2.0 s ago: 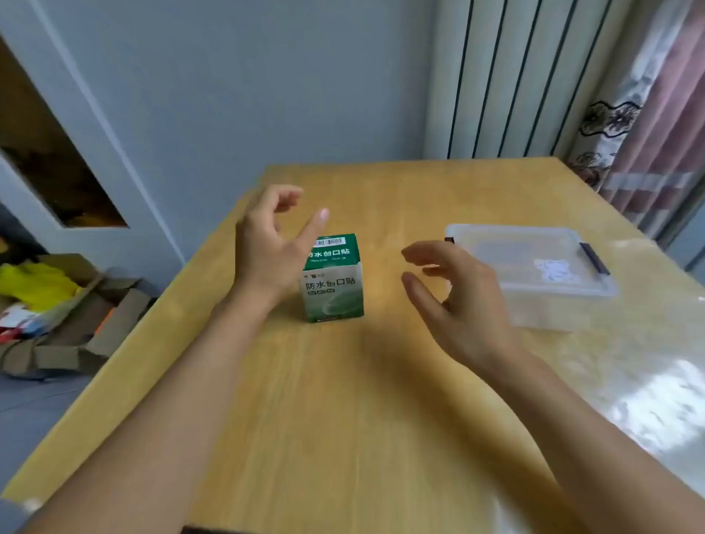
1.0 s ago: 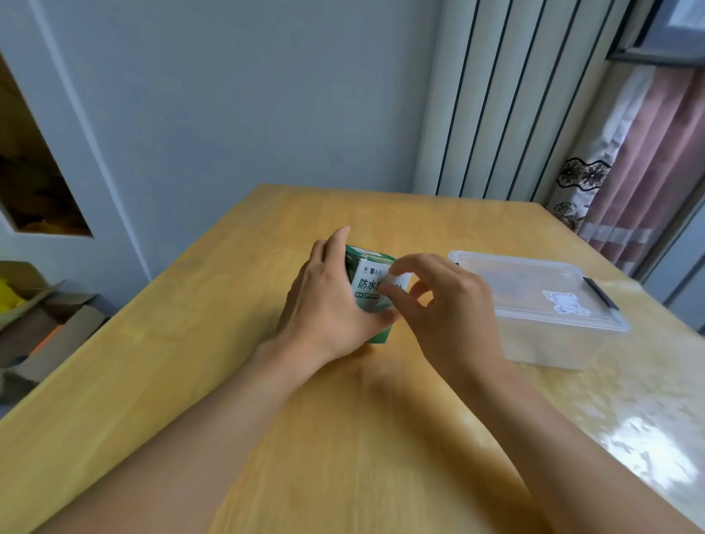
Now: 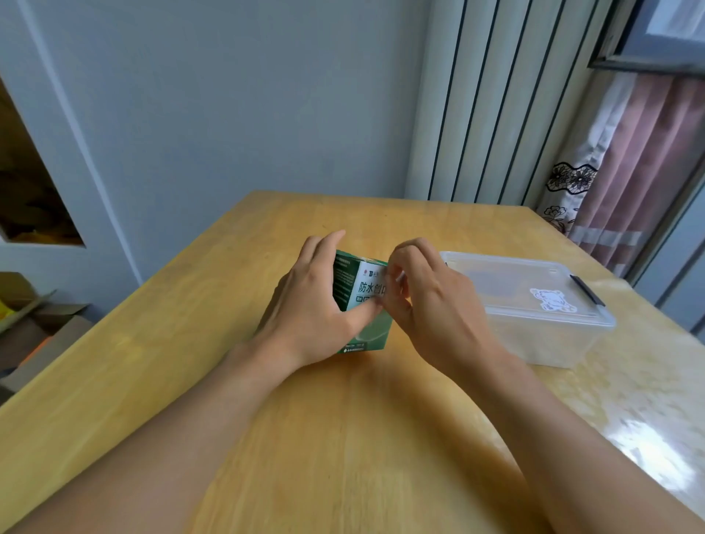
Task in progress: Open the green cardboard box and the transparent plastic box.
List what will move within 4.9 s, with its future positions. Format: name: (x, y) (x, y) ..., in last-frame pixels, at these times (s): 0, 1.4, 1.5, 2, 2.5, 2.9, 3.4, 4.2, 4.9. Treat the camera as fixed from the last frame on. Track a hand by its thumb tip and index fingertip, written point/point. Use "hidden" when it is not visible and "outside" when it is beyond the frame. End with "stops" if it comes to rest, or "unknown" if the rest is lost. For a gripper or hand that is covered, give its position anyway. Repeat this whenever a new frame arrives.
green cardboard band-aid box: (362, 301) (367, 324) (369, 326) (378, 308) (370, 301) (384, 302) stops
transparent plastic lid: (525, 285) (525, 285) (525, 285) (525, 285) (525, 285) (525, 285) (525, 285) (532, 295) (573, 298)
transparent plastic box with black latches: (522, 320) (522, 320) (522, 320) (522, 320) (502, 316) (506, 316) (503, 315) (501, 327) (506, 329)
left hand: (383, 296)/(344, 226) (340, 254)/(356, 267) (341, 253)/(341, 244) (371, 258)/(355, 249) (364, 253)/(324, 244) (508, 307)/(488, 279) (472, 279)/(461, 265) (423, 289)/(430, 315) (466, 289)/(457, 268)
right hand: (384, 275)/(394, 274) (371, 290)/(390, 262) (380, 283)/(389, 264) (426, 263)/(410, 261) (594, 262)/(615, 303) (574, 276)/(597, 317) (533, 320)/(546, 247) (552, 348)/(526, 265) (587, 299)/(600, 300)

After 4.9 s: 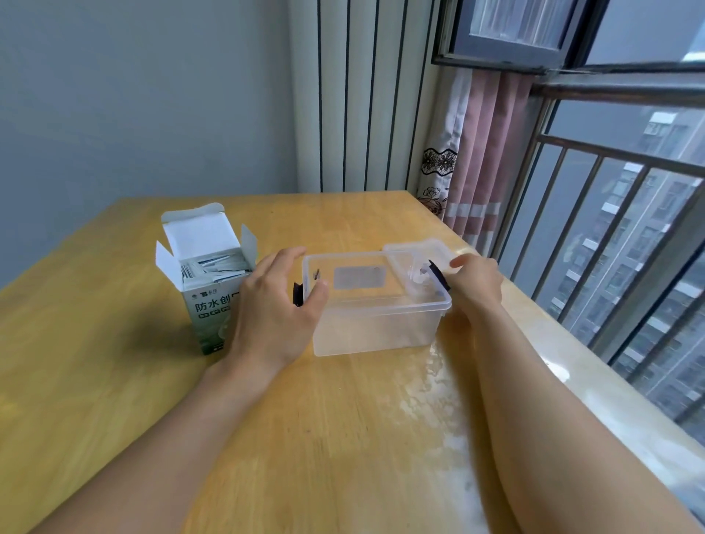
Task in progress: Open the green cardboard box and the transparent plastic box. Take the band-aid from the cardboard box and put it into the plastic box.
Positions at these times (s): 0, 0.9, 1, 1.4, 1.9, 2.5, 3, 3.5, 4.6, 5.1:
transparent plastic lid: (424, 268) (397, 260) stops
stack of wrapped band-aids: hidden hidden hidden hidden hidden (221, 258) (214, 247) (278, 184) (304, 214) (363, 251)
left hand: (317, 275)/(310, 256) (201, 268)/(198, 245) (209, 282)/(195, 251) (224, 303)/(202, 248) (240, 297)/(223, 263) (236, 286)/(215, 248) (207, 252)/(212, 261) (242, 152)/(299, 190) (292, 203)/(329, 217) (295, 222)/(308, 246)
right hand: (439, 266)/(451, 266) (233, 262)/(233, 264) (236, 270)/(238, 271) (234, 267)/(228, 269) (236, 278)/(227, 277) (233, 232)/(233, 240) (207, 209)/(228, 228) (288, 172)/(289, 173) (324, 182)/(300, 169) (377, 216)/(366, 223)

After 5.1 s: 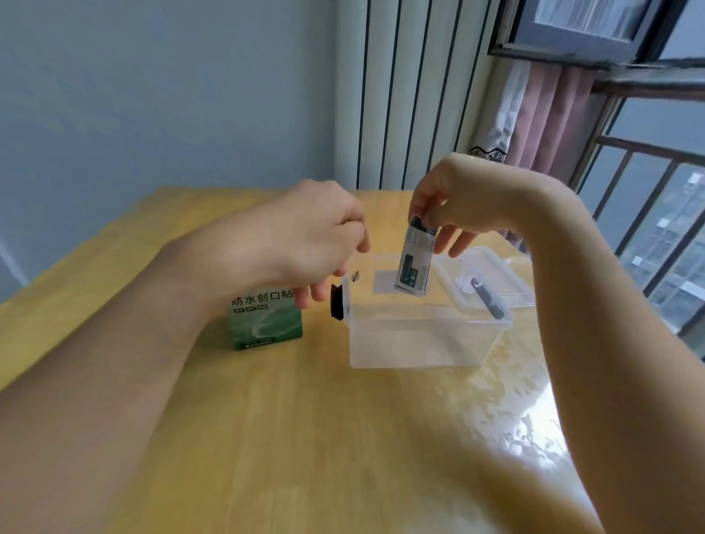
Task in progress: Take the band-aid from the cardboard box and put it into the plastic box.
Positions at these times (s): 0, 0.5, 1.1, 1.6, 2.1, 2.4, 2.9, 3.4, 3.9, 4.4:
stack of wrapped band-aids: (415, 258) (365, 341) stops
stack of wrapped band-aids: hidden hidden hidden hidden hidden (277, 266) (276, 248) (291, 196) (341, 194) (357, 191)
left hand: (349, 223)/(359, 251) (361, 295)/(353, 314) (344, 258)/(349, 275) (249, 264)/(245, 264) (255, 271)/(248, 267) (259, 273)/(250, 266) (259, 239)/(258, 249) (279, 164)/(322, 192) (317, 177)/(348, 183) (338, 191)/(364, 194)
right hand: (433, 220)/(419, 227) (366, 306)/(359, 310) (383, 265)/(373, 262) (279, 259)/(272, 261) (279, 260)/(276, 263) (286, 250)/(271, 246) (289, 215)/(271, 206) (323, 164)/(310, 155) (350, 182)/(350, 152) (373, 176)/(366, 143)

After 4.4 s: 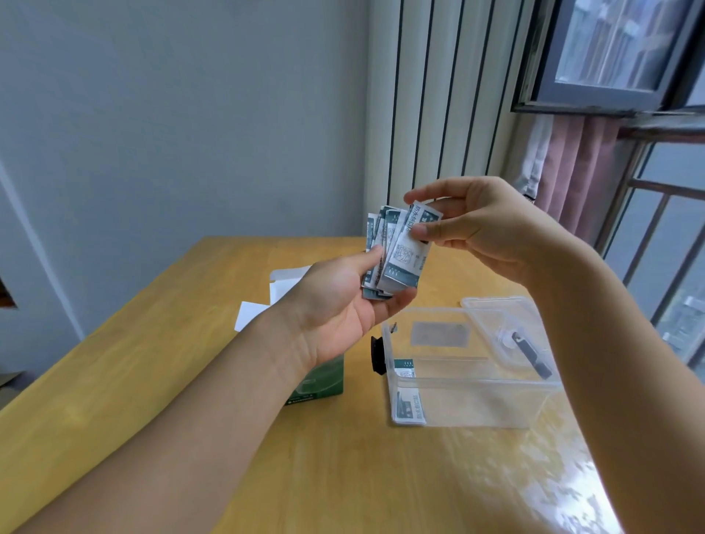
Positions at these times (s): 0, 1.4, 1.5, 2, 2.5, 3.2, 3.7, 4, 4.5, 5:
stack of wrapped band-aids: (400, 250) (367, 261) (370, 264) (380, 263) (458, 293) (440, 385) (426, 372) (411, 394) stops
left hand: (382, 250)/(407, 252) (346, 219)/(399, 246) (345, 215)/(394, 243) (357, 220)/(411, 260) (414, 247)/(409, 278) (420, 363)/(399, 378) (416, 361)/(399, 372) (417, 362)/(402, 372) (413, 360)/(401, 371) (413, 357)/(404, 373)
right hand: (416, 237)/(408, 205) (342, 268)/(338, 209) (355, 234)/(349, 213) (386, 225)/(363, 212) (468, 269)/(455, 269) (435, 360)/(428, 353) (431, 355)/(417, 351) (414, 370)/(390, 370) (415, 364)/(391, 365) (415, 373)/(394, 369)

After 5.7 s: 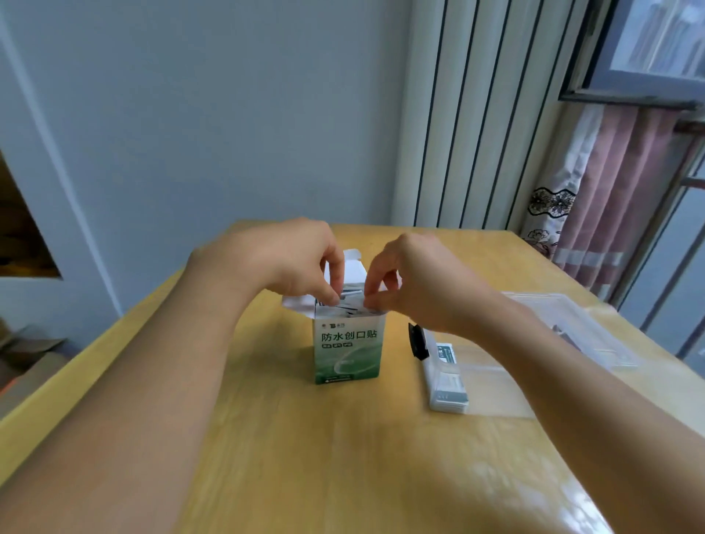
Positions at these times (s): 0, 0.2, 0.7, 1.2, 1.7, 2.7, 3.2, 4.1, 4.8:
stack of wrapped band-aids: hidden hidden (363, 276) (413, 224) (432, 226) (391, 232) (430, 252) (492, 280) (480, 380)
left hand: (342, 300)/(334, 297) (341, 307)/(334, 303) (366, 288)/(350, 272) (406, 194)/(443, 237) (411, 220)/(453, 244) (385, 211)/(434, 223) (466, 245)/(462, 261) (487, 288)/(466, 277) (467, 381)/(456, 373)
right hand: (362, 299)/(366, 295) (362, 307)/(362, 304) (382, 253)/(389, 265) (423, 196)/(419, 179) (457, 196)/(451, 191) (402, 255)/(396, 254) (437, 231)/(413, 212) (505, 250)/(486, 253) (482, 357)/(453, 353)

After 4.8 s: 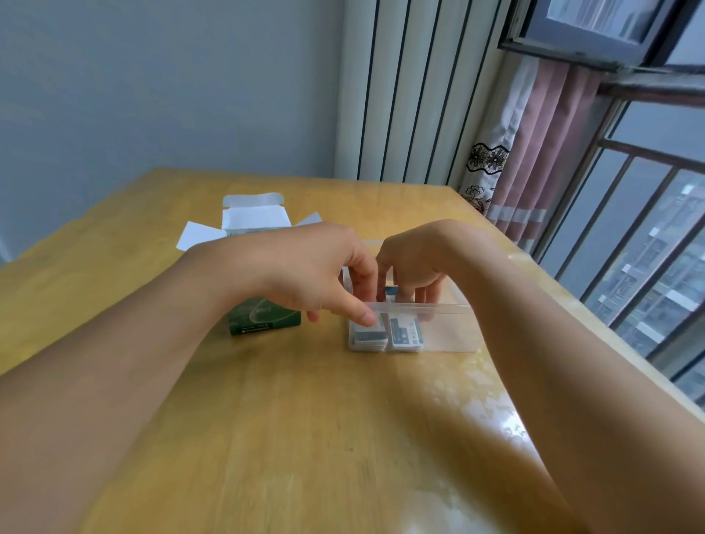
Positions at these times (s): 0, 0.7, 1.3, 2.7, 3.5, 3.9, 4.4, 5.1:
green cardboard band-aid box: (263, 310) (263, 310) (263, 310) (251, 284) (262, 259) stops
stack of wrapped band-aids: hidden hidden hidden (276, 237) (412, 206) (395, 233) (390, 232) (394, 241)
left hand: (381, 319)/(370, 313) (380, 322)/(374, 313) (249, 247)/(243, 243) (266, 214)/(256, 227) (435, 212)/(437, 218) (397, 222)/(434, 230) (380, 207)/(427, 225) (389, 214)/(428, 226)
right hand: (406, 301)/(380, 299) (403, 304)/(381, 294) (271, 253)/(273, 251) (282, 229)/(280, 230) (423, 159)/(410, 172) (375, 282)/(393, 176) (369, 282)/(386, 176) (414, 211)/(400, 181)

